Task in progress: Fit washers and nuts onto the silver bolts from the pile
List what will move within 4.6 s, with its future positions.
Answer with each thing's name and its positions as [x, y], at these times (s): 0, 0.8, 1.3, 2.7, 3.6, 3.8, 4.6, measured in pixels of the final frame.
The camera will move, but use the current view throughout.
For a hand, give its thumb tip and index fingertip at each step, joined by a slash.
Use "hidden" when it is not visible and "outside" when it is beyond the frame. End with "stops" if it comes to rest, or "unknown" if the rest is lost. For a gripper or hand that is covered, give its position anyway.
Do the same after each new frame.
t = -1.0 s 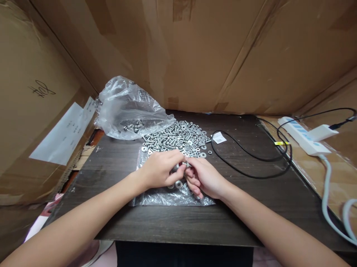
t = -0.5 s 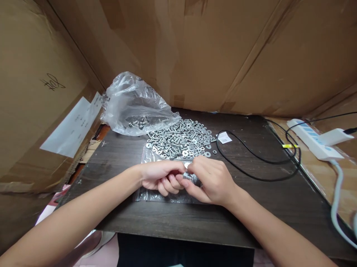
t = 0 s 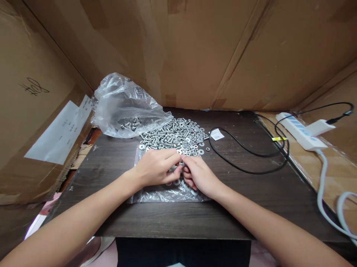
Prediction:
left hand: [179, 165]/[176, 166] [179, 163]/[166, 169] [185, 165]/[171, 174] [181, 178]/[166, 180] [180, 165]/[175, 167] [182, 165]/[174, 167] [182, 177]/[169, 180]
right hand: [180, 154]/[187, 170] [179, 170]/[181, 168] [181, 168]/[189, 174] [177, 178]/[185, 182] [181, 155]/[186, 171] [181, 158]/[186, 172] [176, 178]/[188, 180]

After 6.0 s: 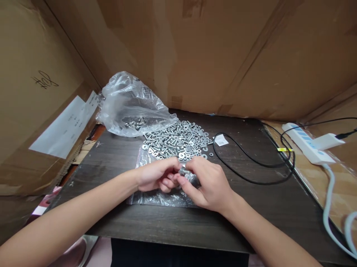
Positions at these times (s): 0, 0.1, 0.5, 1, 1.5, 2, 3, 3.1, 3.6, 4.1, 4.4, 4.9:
silver bolt with washers and nut: [182, 171] [183, 174] [186, 173] [185, 174] [184, 174] [186, 169] [185, 175] [186, 176] [188, 172] [188, 176] [186, 171] [188, 171]
handful of silver nuts: [190, 177] [189, 182] [189, 183] [189, 185] [189, 187] [189, 186] [190, 185] [190, 191] hidden hidden hidden hidden
left hand: [183, 168]/[170, 174] [185, 176]/[169, 180] [187, 175]/[181, 180] [184, 175]/[176, 176] [182, 181]/[167, 183] [183, 174]/[177, 180] [184, 181]/[169, 183] [184, 187]/[169, 187] [191, 175]/[183, 186] [184, 180]/[176, 181] [182, 170]/[172, 179] [188, 174]/[182, 185]
right hand: [183, 177]/[186, 178] [180, 182]/[185, 183] [190, 167]/[193, 182] [180, 163]/[192, 181] [178, 186]/[187, 188] [187, 165]/[190, 182] [178, 187]/[190, 186] [175, 194]/[192, 193] [190, 164]/[193, 184] [180, 164]/[195, 183] [185, 177]/[193, 186] [190, 166]/[191, 184]

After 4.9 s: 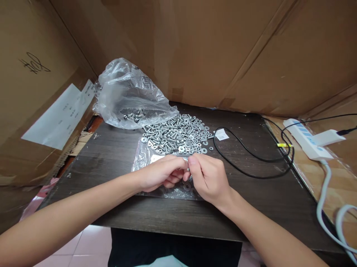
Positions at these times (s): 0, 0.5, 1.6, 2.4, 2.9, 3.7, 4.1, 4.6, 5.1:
left hand: [188, 166]/[181, 178] [186, 171]/[179, 170] [187, 174]/[183, 182] [183, 167]/[176, 172] [184, 158]/[177, 166] [185, 156]/[172, 165] [186, 165]/[176, 172] [183, 169]/[173, 171] [185, 165]/[170, 169]
right hand: [191, 159]/[191, 177] [181, 160]/[193, 174] [190, 159]/[191, 179] [187, 153]/[187, 173] [188, 158]/[188, 164] [190, 168]/[186, 162] [187, 168]/[191, 173] [178, 158]/[189, 174] [181, 171]/[187, 169]

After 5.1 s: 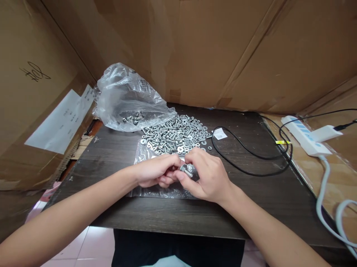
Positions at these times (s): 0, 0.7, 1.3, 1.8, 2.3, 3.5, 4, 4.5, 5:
silver bolt with washers and nut: [184, 168] [187, 166] [186, 164] [184, 161] [184, 160] [178, 129] [129, 117] hidden hidden
handful of silver nuts: [190, 171] hidden hidden hidden hidden hidden hidden [193, 153] hidden
left hand: [183, 165]/[169, 169] [186, 170]/[179, 176] [182, 166]/[178, 169] [182, 157]/[174, 166] [186, 155]/[173, 167] [174, 128]/[170, 137] [132, 115]/[129, 120] [143, 128]/[138, 121] [170, 146]/[165, 155]
right hand: [180, 171]/[186, 169] [187, 166]/[196, 178] [184, 150]/[187, 172] [181, 164]/[183, 162] [183, 163]/[183, 161] [184, 118]/[181, 139] [187, 137]/[188, 143] [186, 148]/[185, 150] [165, 168]/[167, 168]

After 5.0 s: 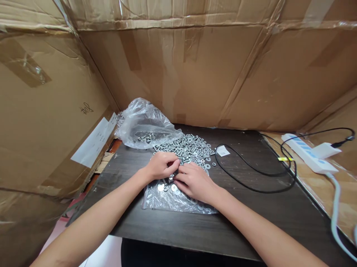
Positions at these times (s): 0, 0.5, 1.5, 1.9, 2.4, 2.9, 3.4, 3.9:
silver bolt: [173, 178] [182, 163] [177, 155] [182, 157] [185, 162] [184, 161] [180, 155] [178, 154]
small silver washer: hidden hidden [187, 170] [193, 158] [189, 161] [186, 162] hidden hidden
left hand: [179, 162]/[174, 170] [182, 167]/[180, 167] [178, 157]/[178, 157] [183, 159]/[182, 159] [185, 164]/[183, 162] [184, 162]/[181, 163] [179, 156]/[178, 157] [179, 156]/[179, 156]
right hand: [175, 182]/[176, 182] [186, 165]/[184, 165] [194, 178]/[190, 177] [193, 160]/[193, 160] [190, 162]/[190, 163] [188, 163]/[188, 166] [197, 156]/[195, 151] [193, 162]/[188, 161]

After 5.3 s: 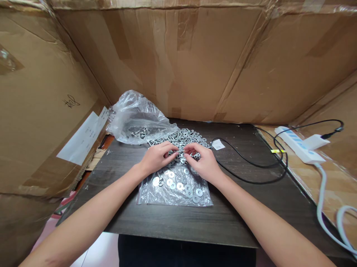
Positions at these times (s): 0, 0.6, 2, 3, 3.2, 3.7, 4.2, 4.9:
silver bolt: [178, 151] [179, 154] [183, 154] [186, 155] [186, 155] [186, 156] [188, 162] [188, 159]
handful of silver nuts: [197, 156] hidden hidden hidden hidden hidden [195, 168] hidden
left hand: [177, 153]/[177, 152] [178, 154]/[180, 153] [179, 154]/[180, 153] [185, 156]/[187, 154] [185, 158]/[188, 156] [187, 158]/[186, 160] [188, 164]/[184, 166] [186, 159]/[189, 158]
right hand: [186, 155]/[183, 152] [185, 156]/[180, 155] [184, 160]/[185, 158] [187, 157]/[188, 156] [187, 153]/[193, 167] [187, 154]/[190, 159] [185, 165]/[189, 168] [186, 150]/[194, 166]

